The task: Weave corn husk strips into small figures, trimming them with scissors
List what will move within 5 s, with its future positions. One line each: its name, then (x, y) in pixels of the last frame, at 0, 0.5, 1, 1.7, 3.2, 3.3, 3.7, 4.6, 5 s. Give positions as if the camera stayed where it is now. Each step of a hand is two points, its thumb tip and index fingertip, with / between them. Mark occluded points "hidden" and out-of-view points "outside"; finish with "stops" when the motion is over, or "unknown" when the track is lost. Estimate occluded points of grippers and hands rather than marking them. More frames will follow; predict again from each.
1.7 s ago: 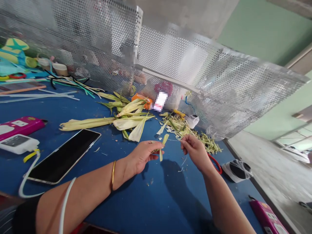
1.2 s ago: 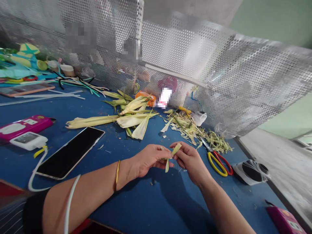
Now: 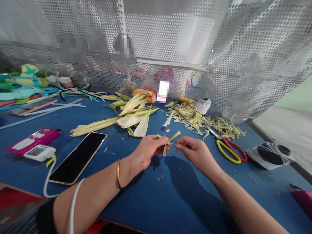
small woven corn husk figure: (168, 142) (169, 150) (175, 153) (168, 140) (169, 143) (168, 144) (176, 155) (169, 144) (175, 154)
thin white thread: (173, 144) (176, 148) (178, 152) (170, 143) hidden hidden (179, 152) stops
left hand: (172, 141)/(170, 142) (178, 149)/(174, 150) (179, 155)/(177, 153) (169, 142)/(169, 141) (170, 145)/(171, 145) (170, 148)/(172, 148) (180, 160)/(178, 155) (168, 146)/(170, 147) (175, 157)/(174, 156)
right hand: (174, 145)/(176, 149) (176, 144)/(173, 149) (173, 146)/(177, 152) (174, 147)/(169, 149) (175, 147)/(173, 155) (175, 147)/(173, 154) (178, 146)/(180, 150) (179, 146)/(175, 150) (179, 149)/(178, 153)

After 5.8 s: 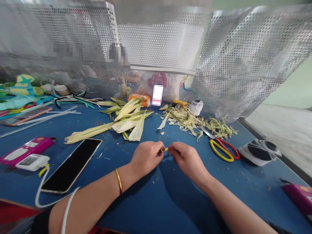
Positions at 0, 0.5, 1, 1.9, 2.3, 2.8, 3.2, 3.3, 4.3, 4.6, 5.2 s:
small woven corn husk figure: (163, 150) (164, 160) (165, 170) (156, 177) (157, 174) (158, 173) (159, 173) (159, 173) (159, 168) (162, 167) (158, 166)
left hand: (160, 152)/(162, 153) (171, 175)/(166, 168) (161, 173)/(162, 166) (165, 160)/(160, 165) (164, 159)/(164, 164) (164, 162)/(163, 164) (163, 160)/(163, 162) (163, 159)/(162, 160) (161, 160)/(162, 159) (161, 160)/(162, 160) (157, 156)/(161, 157)
right hand: (172, 150)/(169, 155) (170, 157)/(165, 160) (171, 159)/(166, 162) (165, 162)/(164, 170) (164, 162)/(166, 169) (165, 151)/(163, 152) (166, 160)/(164, 163) (166, 158)/(165, 164) (166, 157)/(160, 156) (166, 158)/(159, 156) (165, 160)/(160, 156)

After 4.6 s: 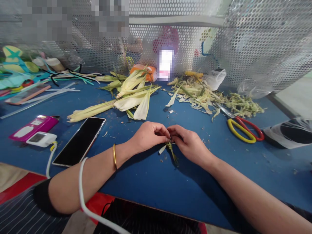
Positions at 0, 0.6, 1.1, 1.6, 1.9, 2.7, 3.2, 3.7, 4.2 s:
small woven corn husk figure: (169, 146) (165, 145) (164, 144) (164, 141) (165, 142) (161, 136) (163, 140) stops
left hand: (168, 140)/(170, 139) (164, 135)/(168, 136) (165, 134)/(169, 137) (165, 134)/(167, 136) (165, 134)/(167, 136) (160, 128)/(158, 130) (167, 128)/(162, 130) (169, 130)/(164, 131) (167, 130)/(163, 132)
right hand: (174, 137)/(165, 135) (172, 139)/(167, 135) (174, 137)/(167, 136) (174, 136)/(171, 136) (172, 135)/(173, 139) (180, 140)/(177, 146) (171, 136)/(172, 143) stops

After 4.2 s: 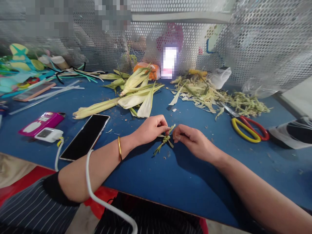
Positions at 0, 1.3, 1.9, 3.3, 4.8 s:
small woven corn husk figure: (166, 139) (169, 149) (169, 146) (169, 142) (171, 141)
left hand: (170, 128)/(167, 130) (175, 141)/(176, 141) (175, 134)/(174, 134) (168, 131)/(173, 132) (169, 127)/(174, 127)
right hand: (176, 135)/(177, 141) (175, 131)/(177, 135) (175, 135)/(175, 138) (178, 133)/(171, 128) (179, 131)/(179, 137)

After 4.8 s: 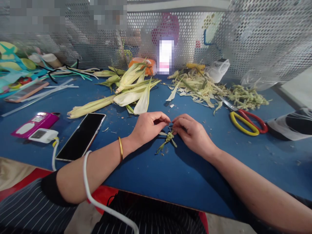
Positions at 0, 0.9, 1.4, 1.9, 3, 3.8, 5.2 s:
small woven corn husk figure: (169, 137) (162, 134) (162, 133) (164, 137) (162, 140) (170, 134) (167, 128)
thin white thread: (171, 124) (167, 134) (168, 131) hidden hidden hidden hidden
left hand: (167, 123)/(171, 123) (161, 122)/(165, 118) (164, 123)/(166, 122) (168, 125)/(171, 123) (170, 124)/(170, 127) (174, 125)/(174, 127) (166, 119)/(168, 125)
right hand: (177, 127)/(176, 133) (174, 129)/(173, 135) (172, 130)/(169, 130) (173, 127)/(166, 126) (170, 133)/(169, 137) (184, 123)/(175, 123) (170, 130)/(172, 137)

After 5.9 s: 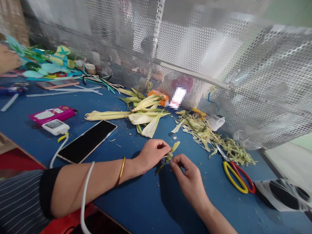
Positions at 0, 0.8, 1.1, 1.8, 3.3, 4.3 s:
small woven corn husk figure: (168, 158) (169, 161) (169, 166) (174, 159) (172, 158) (169, 155)
left hand: (172, 149)/(171, 153) (172, 152)/(172, 156) (177, 153)/(176, 158) (177, 162)/(174, 148) (178, 160)/(177, 161) (175, 155)/(171, 160)
right hand: (172, 161)/(173, 168) (176, 158)/(174, 158) (175, 158)/(173, 156) (184, 153)/(183, 156) (182, 153)/(181, 157) (179, 155)/(179, 161)

